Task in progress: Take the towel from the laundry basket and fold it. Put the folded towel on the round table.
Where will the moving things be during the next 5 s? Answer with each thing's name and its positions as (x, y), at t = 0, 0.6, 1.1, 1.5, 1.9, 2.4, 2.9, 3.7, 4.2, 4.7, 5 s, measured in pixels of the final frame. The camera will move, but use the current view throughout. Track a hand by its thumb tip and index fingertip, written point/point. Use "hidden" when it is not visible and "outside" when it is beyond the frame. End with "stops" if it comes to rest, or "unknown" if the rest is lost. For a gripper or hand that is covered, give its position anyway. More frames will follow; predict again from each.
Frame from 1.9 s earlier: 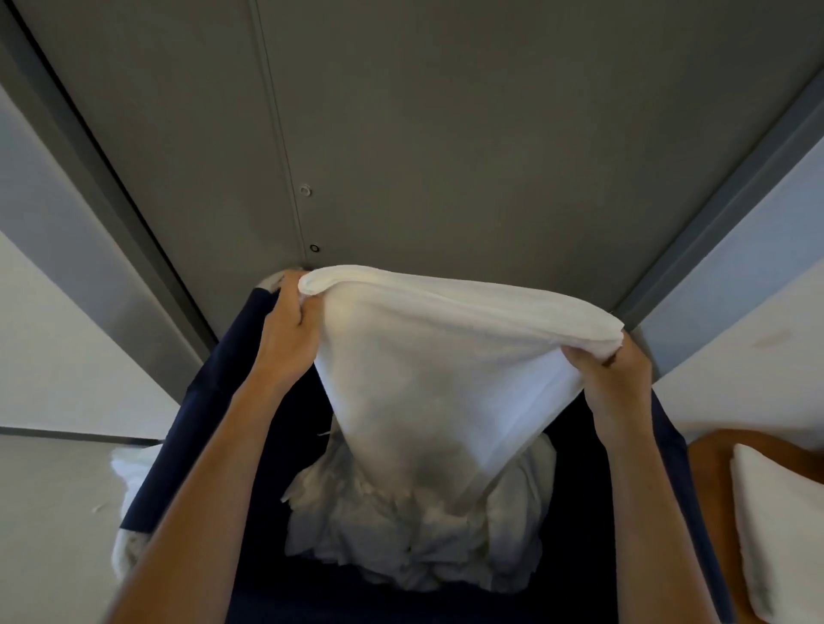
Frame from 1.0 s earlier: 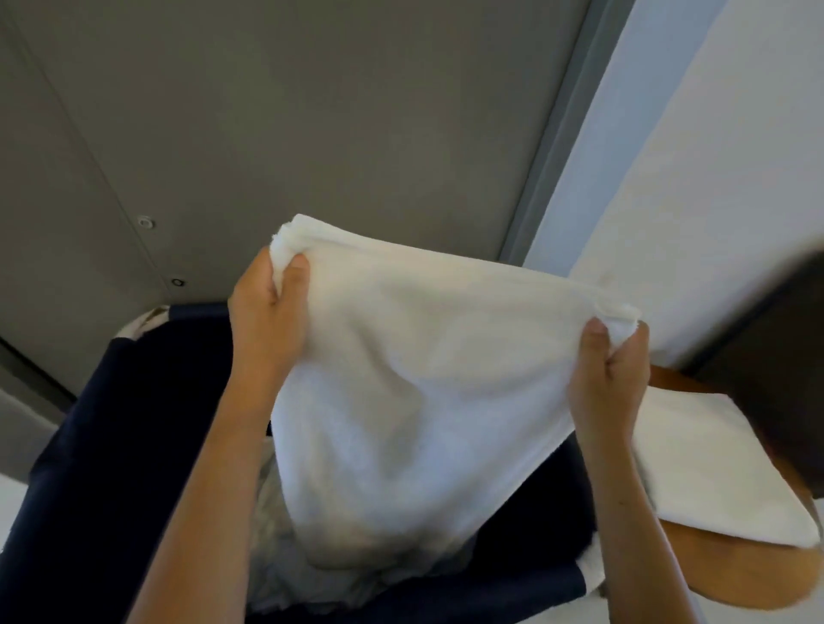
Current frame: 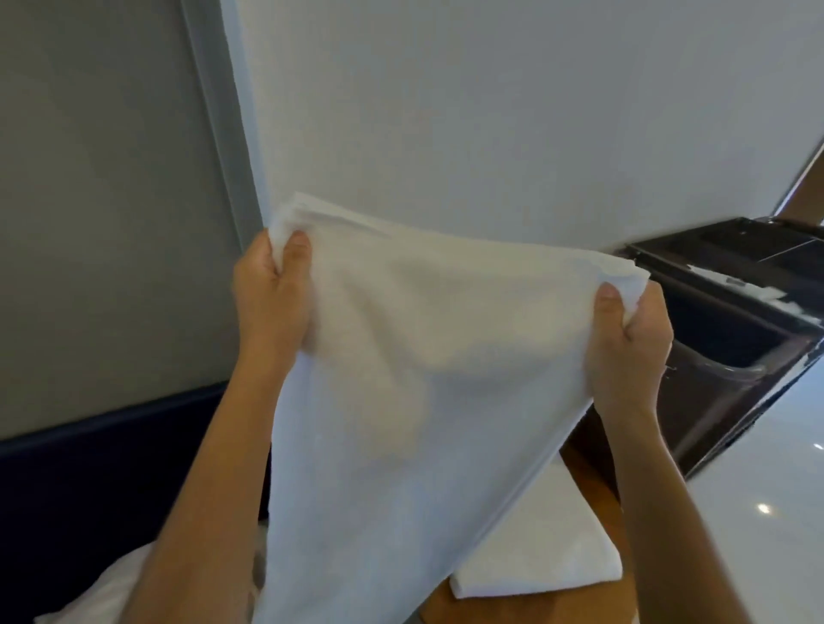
white towel: (418, 392) (505, 319) (528, 282) (528, 365) (536, 428) (522, 514) (515, 516) (488, 497) stops
left hand: (297, 234)/(308, 247) (440, 180)/(443, 190) (480, 209)/(476, 225) (489, 300)/(490, 315) (501, 388)/(508, 407) (475, 430)/(469, 442) (459, 403)/(458, 405) (500, 519)/(508, 523) outside outside outside
right hand: (613, 281)/(614, 275) (649, 192)/(647, 200) (682, 212)/(682, 220) (685, 293)/(682, 296) (693, 374)/(688, 374) (627, 421)/(626, 426) (597, 396)/(593, 396) (542, 471)/(537, 467) (491, 597)/(484, 598) outside outside

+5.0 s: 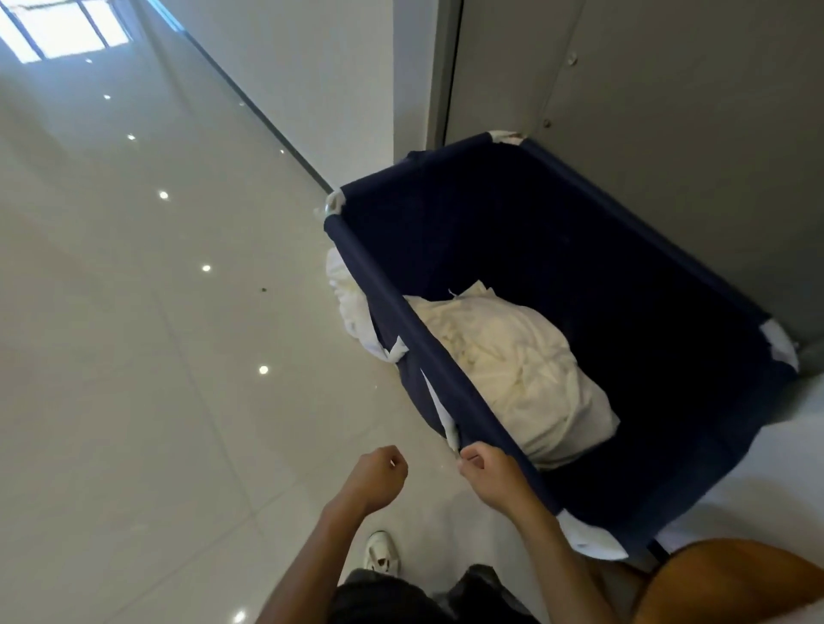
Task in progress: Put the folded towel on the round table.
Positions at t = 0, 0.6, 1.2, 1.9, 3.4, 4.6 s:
white towel: hidden (559, 386) (559, 386) (554, 367) (533, 245) (517, 201)
left hand: (400, 463)/(406, 471) (469, 336)/(467, 346) (500, 362)/(490, 370) (479, 346)/(475, 347) (528, 197)/(541, 179) (520, 159)/(535, 146)
right hand: (460, 463)/(459, 459) (504, 356)/(500, 358) (525, 372)/(519, 377) (503, 375)/(510, 377) (577, 254)/(574, 249) (593, 193)/(590, 181)

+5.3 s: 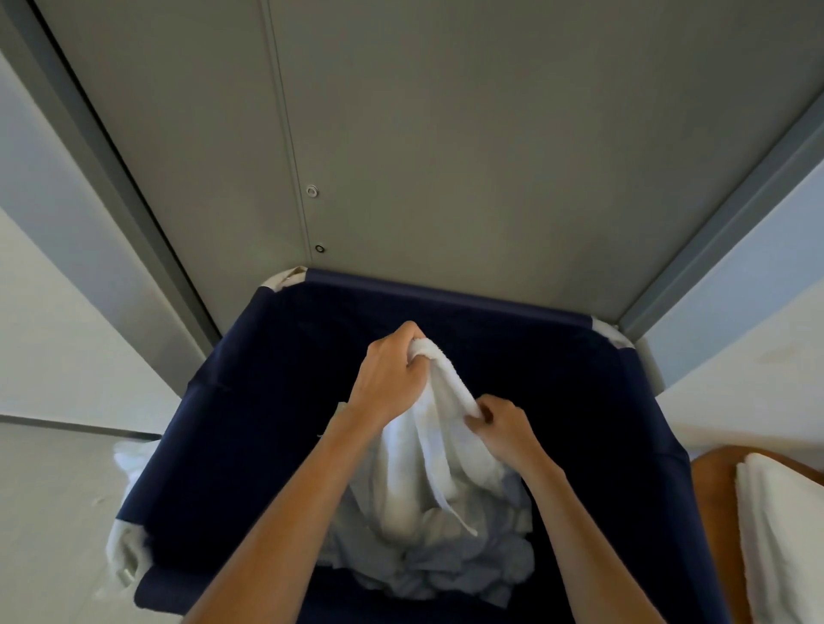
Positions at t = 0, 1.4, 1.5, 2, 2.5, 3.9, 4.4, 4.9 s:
white towel: (422, 450) (444, 461) (442, 461) (438, 458) (437, 455) (447, 469) (432, 479) (422, 476)
left hand: (412, 356)/(421, 356) (446, 363)/(441, 363) (444, 359)/(441, 363) (440, 362)/(464, 356) (460, 353)/(449, 360) (438, 403)/(454, 385) (449, 411)/(444, 407) (444, 411)/(448, 404)
right hand: (467, 415)/(475, 423) (460, 359)/(464, 360) (459, 363)/(463, 365) (460, 366)/(459, 370) (466, 372)/(468, 365) (466, 393)/(456, 385) (463, 399)/(464, 418) (469, 391)/(461, 395)

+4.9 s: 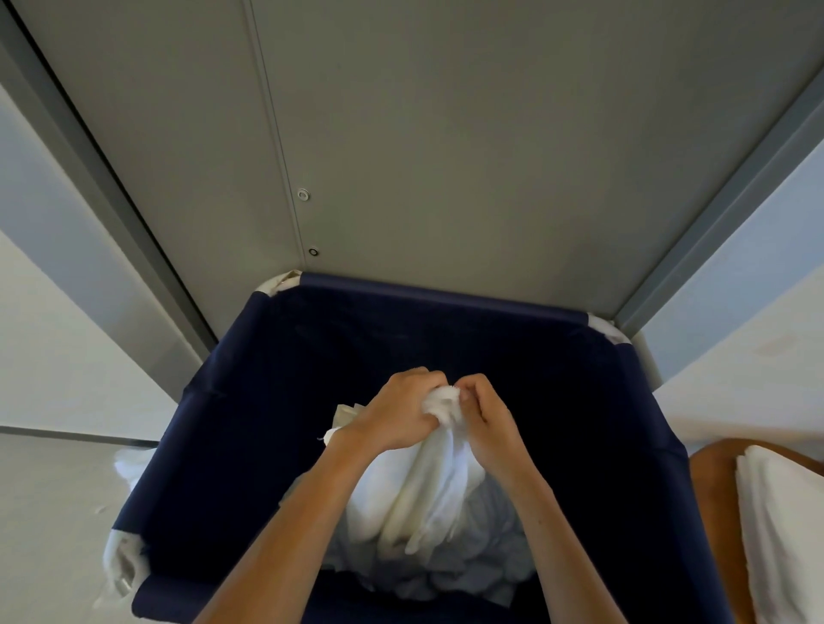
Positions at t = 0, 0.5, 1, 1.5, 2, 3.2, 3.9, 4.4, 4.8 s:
white towel: (415, 479) (409, 477) (402, 474) (399, 477) (433, 479) (436, 478) (430, 479) (433, 473) (447, 476)
left hand: (436, 413)/(439, 405) (424, 404)/(428, 397) (415, 392)/(424, 381) (398, 390)/(411, 386) (438, 421)/(445, 408) (442, 400)/(439, 413) (451, 389)/(448, 404) (443, 411)/(450, 401) (456, 414)/(458, 405)
right hand: (460, 392)/(453, 396) (480, 413)/(472, 399) (439, 425)/(445, 424) (471, 444)/(464, 436) (433, 411)/(446, 396) (483, 406)/(472, 396) (477, 396)/(479, 393) (482, 386)/(475, 377) (490, 383)/(482, 376)

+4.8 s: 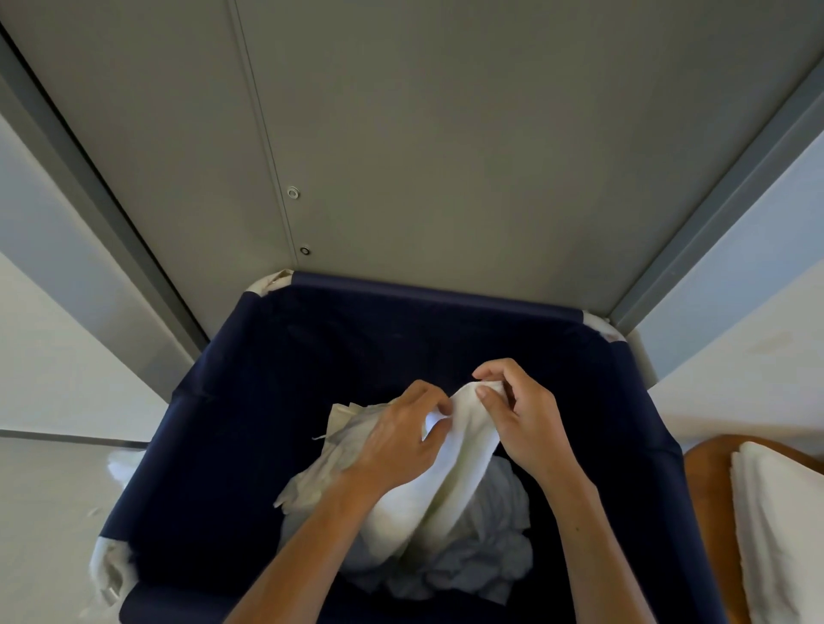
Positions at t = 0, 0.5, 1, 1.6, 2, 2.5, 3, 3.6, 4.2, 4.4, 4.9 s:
white towel: (438, 482) (434, 485) (437, 488) (447, 464) (454, 463) (412, 494) (431, 473) (419, 469) (423, 492) stops
left hand: (448, 418)/(449, 409) (446, 421)/(436, 420) (456, 423)/(457, 420) (420, 419)/(407, 418) (371, 451)/(377, 448) (435, 403)/(436, 402) (382, 457)/(378, 453) (330, 444)/(331, 460) (417, 456)/(411, 465) stops
right hand: (481, 387)/(472, 379) (481, 417)/(475, 413) (493, 399)/(482, 399) (559, 363)/(545, 354) (587, 361)/(578, 348) (436, 425)/(420, 404) (512, 396)/(487, 396) (522, 395)/(520, 381) (443, 451)/(441, 455) (430, 461)/(431, 455) (446, 467)/(429, 453)

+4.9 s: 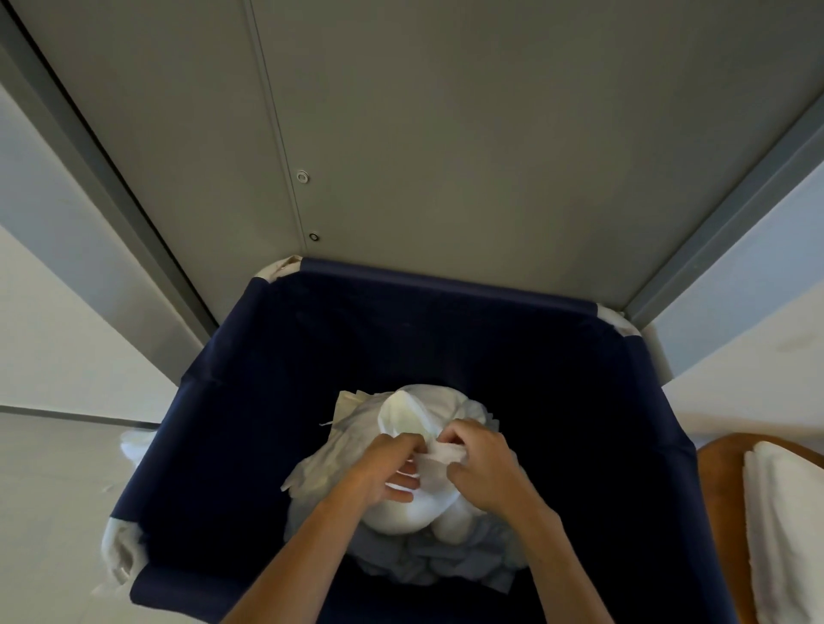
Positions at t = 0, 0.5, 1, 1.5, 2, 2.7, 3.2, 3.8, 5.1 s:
white towel: (425, 482) (439, 482) (426, 450) (419, 390) (421, 413) (403, 400) (418, 384) (430, 413) outside
left hand: (424, 448)/(423, 460) (350, 480)/(347, 486) (303, 365)/(321, 342) (278, 301)/(304, 278) (321, 333)/(346, 329) (300, 325)/(307, 285) (299, 288)/(300, 290) (339, 316)/(327, 326) outside
right hand: (455, 461)/(439, 446) (500, 425)/(479, 415) (565, 398)/(551, 384) (592, 346)/(582, 327) (551, 355)/(540, 343) (548, 349)/(542, 330) (581, 341)/(580, 326) (583, 395)/(595, 383) outside

